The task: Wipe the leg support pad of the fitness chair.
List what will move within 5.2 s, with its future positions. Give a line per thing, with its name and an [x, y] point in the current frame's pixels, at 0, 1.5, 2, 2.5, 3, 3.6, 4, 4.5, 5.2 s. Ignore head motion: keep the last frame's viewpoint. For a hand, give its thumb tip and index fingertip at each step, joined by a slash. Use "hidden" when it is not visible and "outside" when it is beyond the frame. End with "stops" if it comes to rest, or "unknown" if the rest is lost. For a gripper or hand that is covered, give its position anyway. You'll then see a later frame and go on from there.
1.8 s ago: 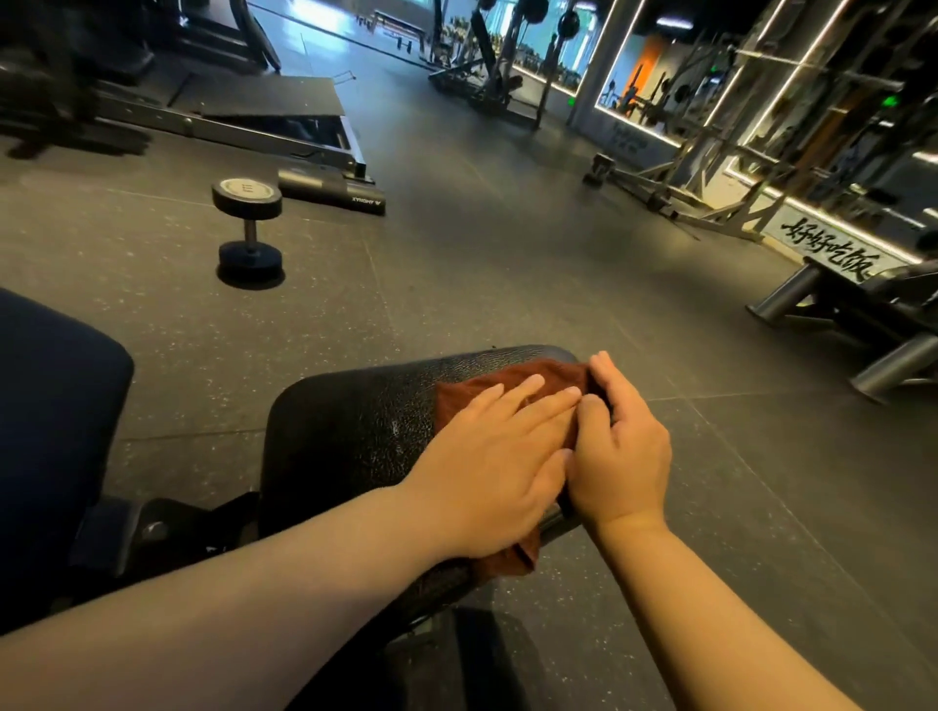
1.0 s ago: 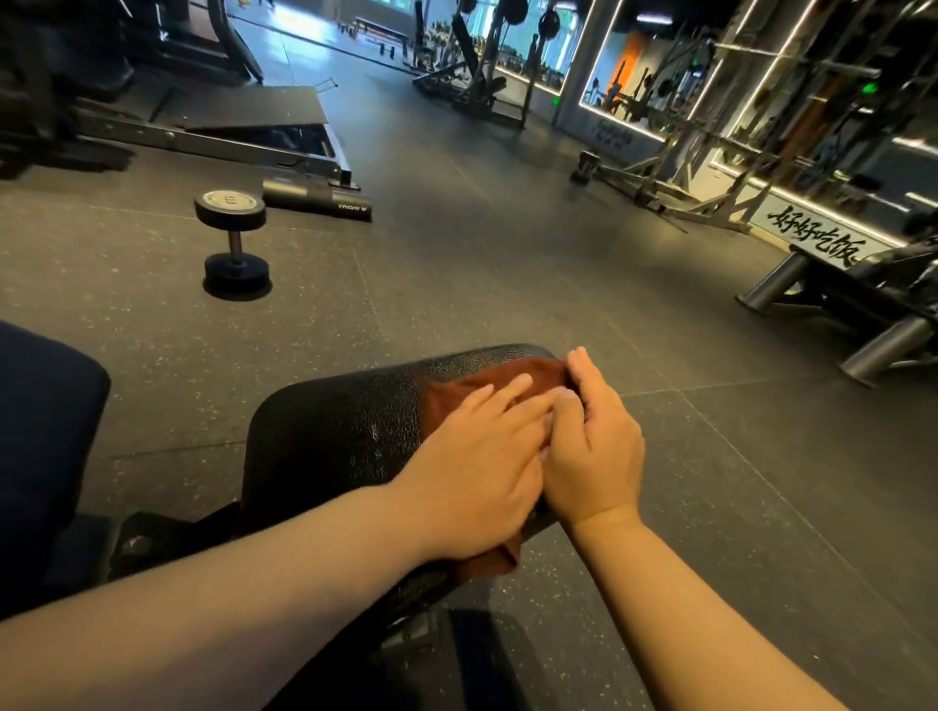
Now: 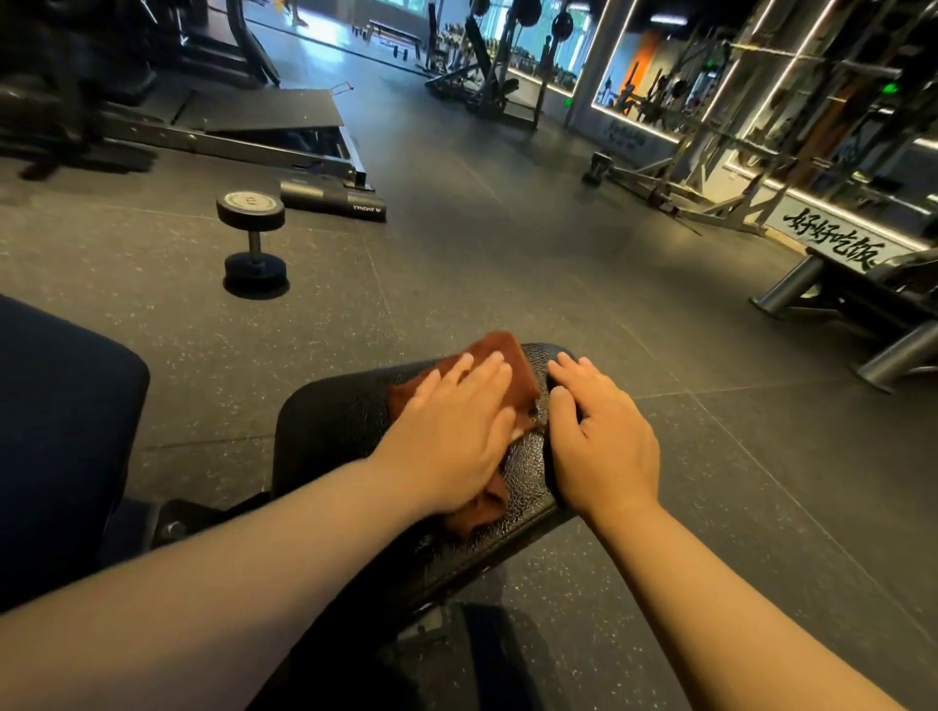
reddish-brown cleaning cloth: [472, 422] [494, 414] [482, 414] [444, 463] [417, 463] [396, 421] [376, 416] [348, 436] [341, 478]
left hand: [507, 406]/[504, 359] [549, 428]/[557, 370] [535, 410]/[540, 359] [505, 469]/[517, 408] [465, 454]/[463, 397] [432, 397]/[421, 358] [409, 390]/[396, 356] [381, 403]/[370, 369] [378, 451]/[379, 406]
right hand: [560, 386]/[547, 358] [551, 385]/[552, 355] [549, 385]/[548, 350] [511, 407]/[510, 369] [486, 405]/[492, 356] [468, 395]/[471, 358] stops

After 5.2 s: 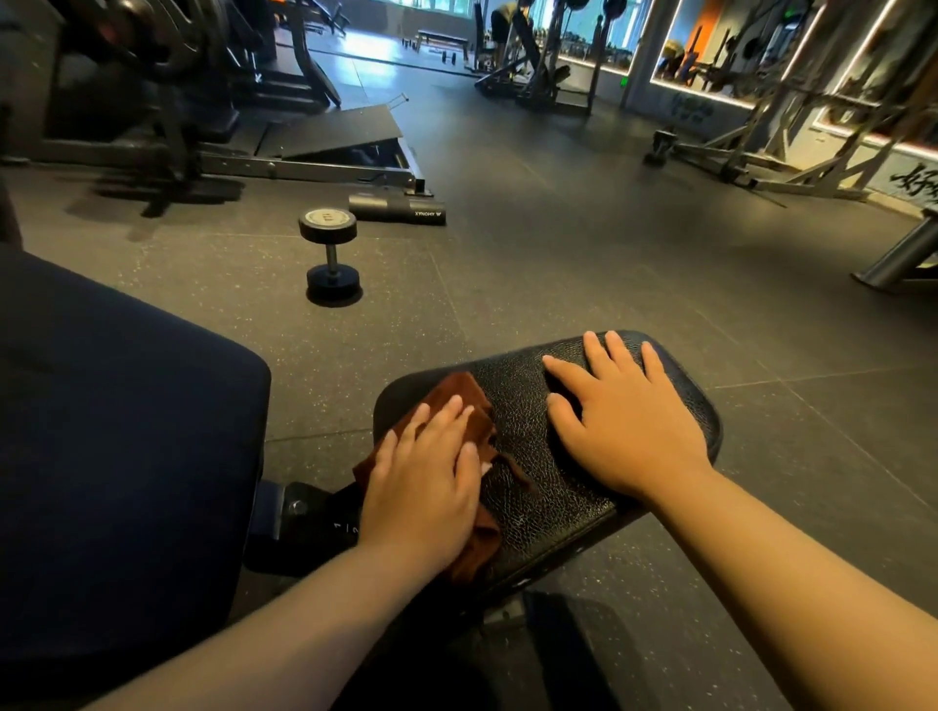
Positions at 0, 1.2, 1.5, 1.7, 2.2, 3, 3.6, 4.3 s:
reddish-brown cleaning cloth: [437, 462] [454, 449] [487, 422] [504, 463] [529, 408] [597, 419] [468, 421] [437, 548]
left hand: [469, 436]/[466, 395] [493, 428]/[484, 381] [532, 399]/[510, 356] [539, 453]/[548, 399] [564, 386]/[559, 345] [632, 413]/[641, 361] [511, 398]/[494, 356] [466, 579]/[495, 515]
right hand: [553, 389]/[548, 346] [555, 384]/[552, 345] [569, 379]/[560, 337] [618, 382]/[602, 334] [669, 366]/[661, 333] [694, 359]/[667, 333] [621, 409]/[635, 358] [610, 434]/[616, 371]

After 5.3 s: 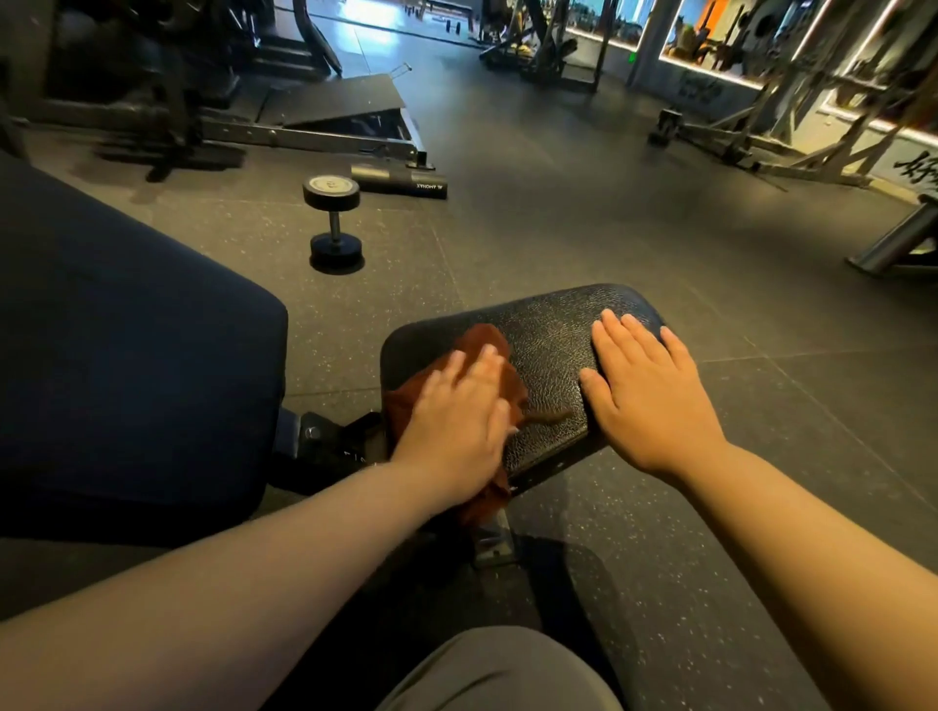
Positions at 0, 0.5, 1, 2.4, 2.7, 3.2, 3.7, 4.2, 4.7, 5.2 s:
reddish-brown cleaning cloth: [457, 413] [448, 374] [452, 399] [595, 358] [582, 352] [589, 322] [523, 305] [415, 340] [533, 356] [638, 360]
left hand: [506, 396]/[500, 347] [488, 354]/[467, 320] [495, 383]/[484, 340] [481, 389]/[525, 341] [459, 391]/[511, 351] [445, 379]/[473, 342] [437, 409]/[437, 355] [411, 415]/[404, 379] [453, 399]/[437, 364] [566, 381]/[562, 339]
right hand: [586, 366]/[596, 317] [584, 367]/[597, 321] [584, 367]/[596, 324] [613, 364]/[617, 336] [566, 375]/[553, 355] [569, 336]/[558, 309] [484, 328]/[479, 301] [394, 377]/[375, 352] [534, 379]/[508, 355] [621, 393]/[613, 347]

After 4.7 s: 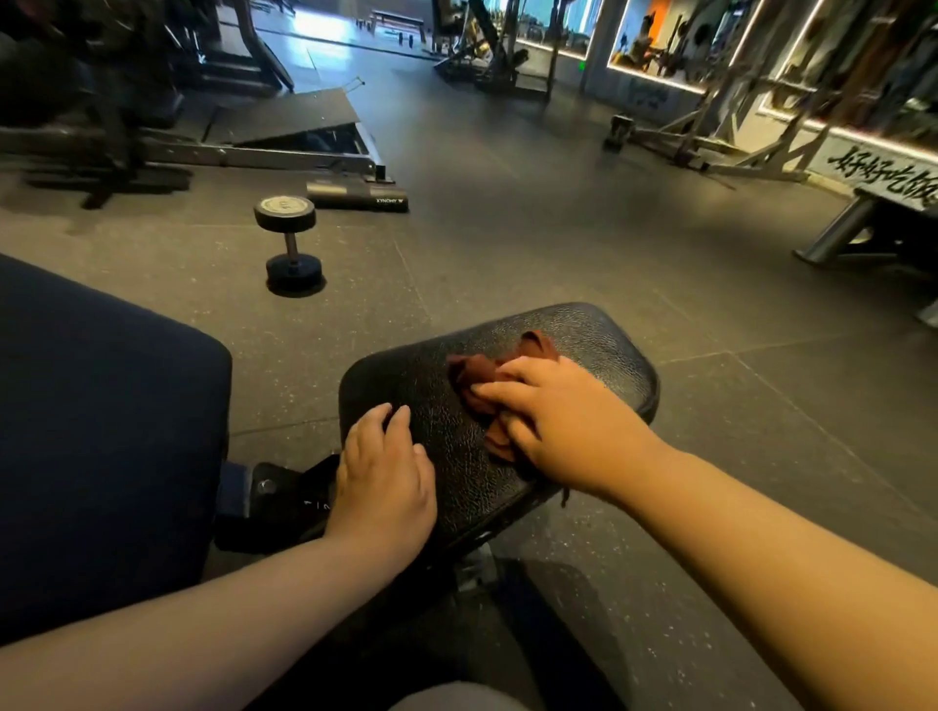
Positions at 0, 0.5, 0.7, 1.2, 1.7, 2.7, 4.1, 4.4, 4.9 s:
reddish-brown cleaning cloth: [501, 388] [609, 388] [617, 365] [650, 369] [647, 368] [658, 367] [653, 373] [664, 394] [652, 378]
left hand: [419, 441]/[401, 402] [537, 415]/[531, 369] [585, 381]/[582, 337] [623, 355]/[610, 308] [639, 345]/[612, 303] [658, 344]/[623, 301] [646, 345]/[619, 304] [647, 336]/[618, 305] [645, 345]/[621, 303]
right hand: [503, 414]/[475, 389] [595, 424]/[583, 374] [617, 377]/[619, 326] [655, 361]/[629, 352] [647, 362]/[623, 354] [644, 354]/[651, 356] [642, 351]/[633, 336] [652, 364]/[641, 347] [644, 354]/[628, 345]

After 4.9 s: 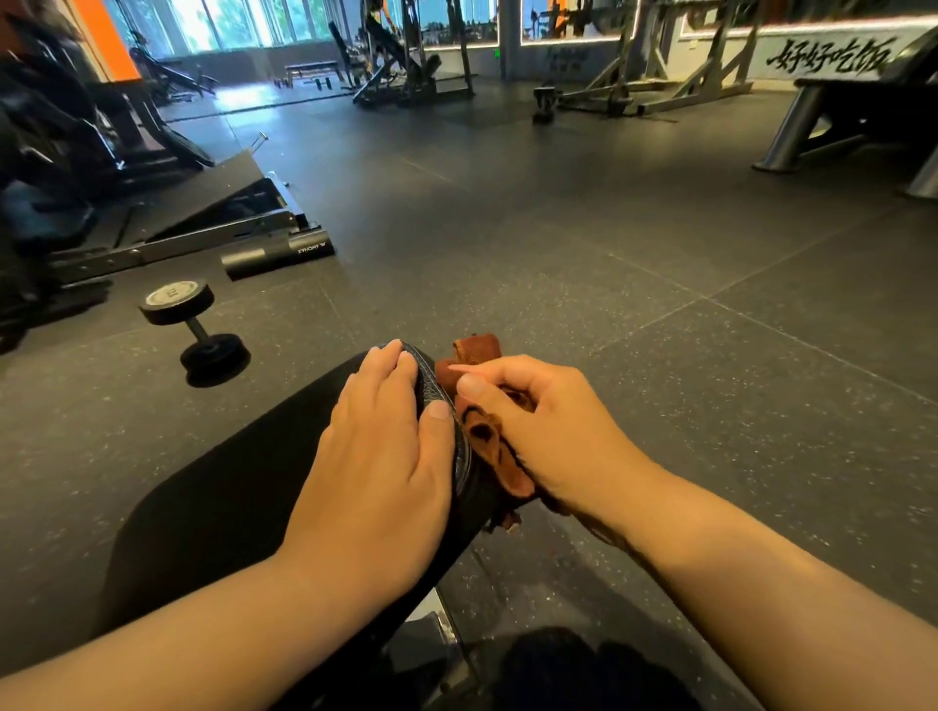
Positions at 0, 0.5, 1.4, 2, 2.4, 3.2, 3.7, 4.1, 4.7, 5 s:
reddish-brown cleaning cloth: [488, 425] [489, 453] [515, 471] [497, 446] [503, 444] [499, 431] [545, 464] [512, 390] [511, 396] [509, 399]
left hand: [437, 394]/[414, 332] [442, 397]/[416, 329] [462, 359]/[461, 377] [436, 353]/[462, 351] stops
right hand: [465, 395]/[445, 386] [464, 410]/[437, 369] [476, 407]/[464, 409] [446, 375]/[449, 381] [448, 373]/[461, 385] [451, 379]/[451, 391] [484, 405]/[486, 408] [468, 385]/[453, 384] [472, 392]/[456, 391] [485, 415]/[470, 414]

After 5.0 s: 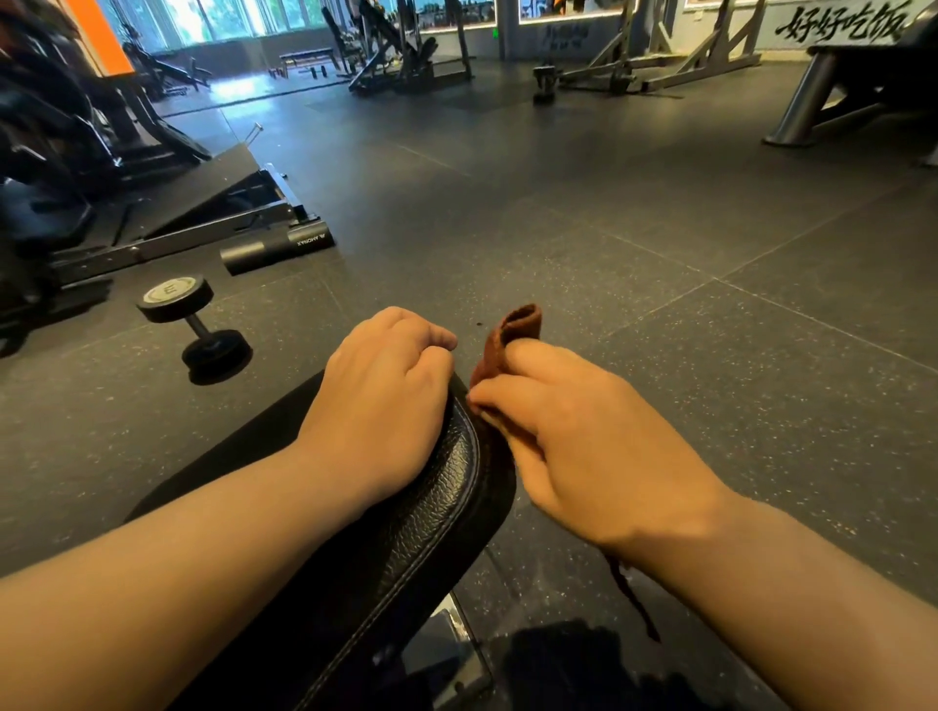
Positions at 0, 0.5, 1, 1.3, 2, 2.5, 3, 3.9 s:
reddish-brown cleaning cloth: [519, 396] [577, 481] [552, 446] [575, 530] [509, 533] [460, 622] outside [382, 531]
left hand: [433, 347]/[463, 343] [431, 351]/[464, 346] [431, 346]/[466, 344] [432, 349]/[444, 362] [441, 353]/[461, 365] [319, 637]/[359, 518] [286, 649]/[334, 540] [166, 680]/[201, 643]
right hand: [493, 414]/[476, 413] [573, 403]/[534, 403] [509, 422]/[476, 403] [519, 499]/[488, 463] [492, 483]/[494, 416] [392, 646]/[453, 546] outside [242, 537]/[278, 479]

